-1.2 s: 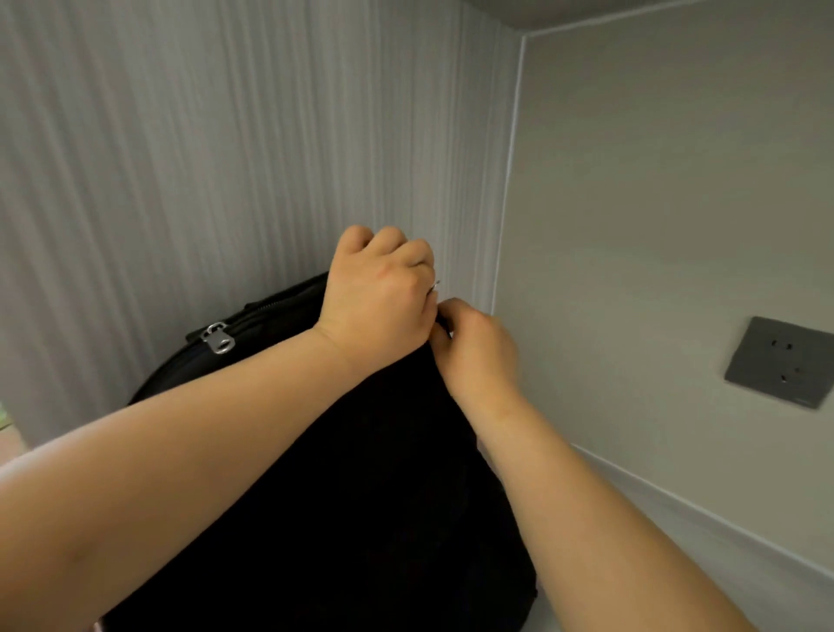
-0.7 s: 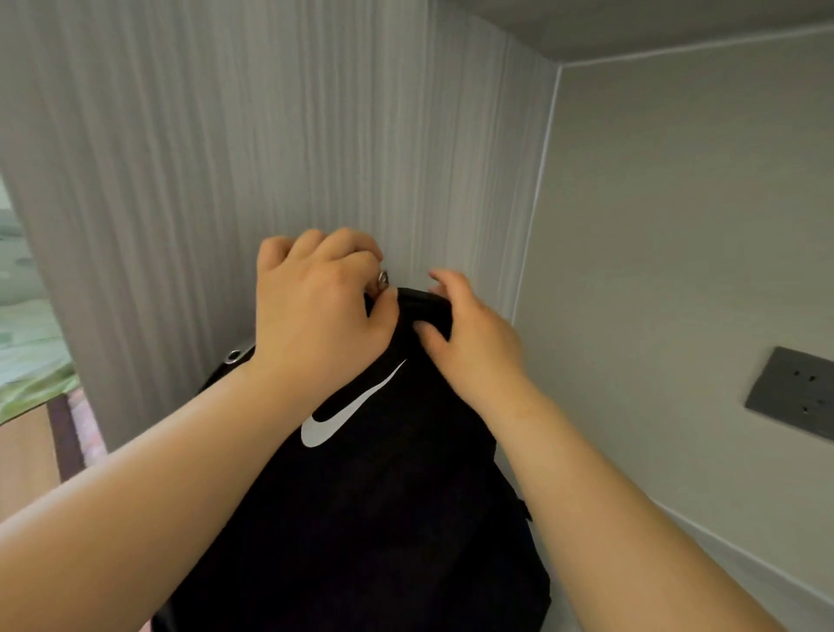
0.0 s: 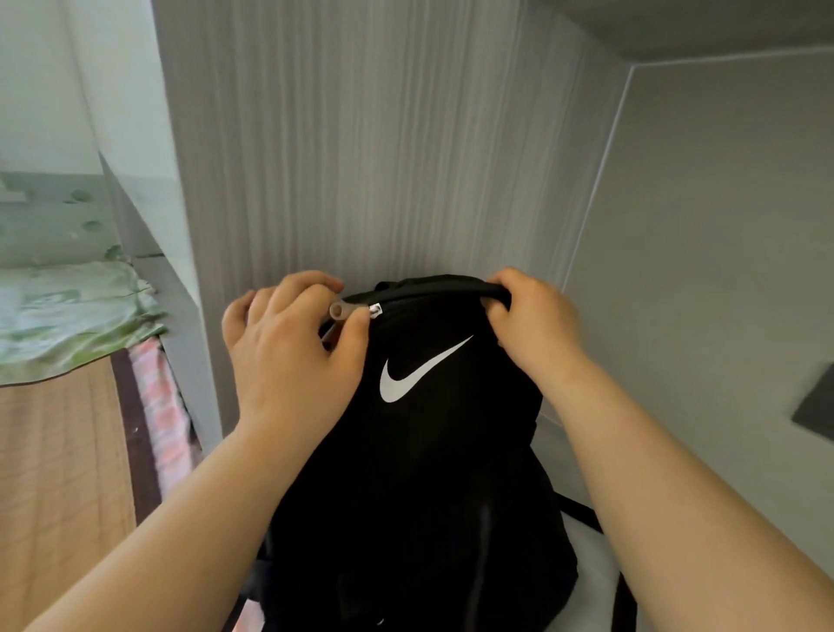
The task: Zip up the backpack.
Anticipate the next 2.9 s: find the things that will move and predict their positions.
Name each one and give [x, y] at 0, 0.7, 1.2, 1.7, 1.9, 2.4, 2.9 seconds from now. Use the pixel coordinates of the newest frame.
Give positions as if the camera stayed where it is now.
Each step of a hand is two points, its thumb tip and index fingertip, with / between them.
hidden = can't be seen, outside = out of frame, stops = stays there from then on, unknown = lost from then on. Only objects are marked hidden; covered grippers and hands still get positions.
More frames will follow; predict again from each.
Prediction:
black Nike backpack: [417, 469] [409, 474] [414, 473] [446, 542] [446, 542] [446, 542] [409, 529]
left hand: [364, 303]/[345, 328] [338, 387]/[315, 338] [325, 394]/[292, 345] [379, 485]/[391, 466] [434, 576]/[462, 615] [329, 526]/[356, 506] [329, 393]/[337, 350]
right hand: [488, 290]/[479, 287] [475, 304]/[472, 274] [470, 297]/[477, 258] [680, 530]/[677, 562] outside unknown

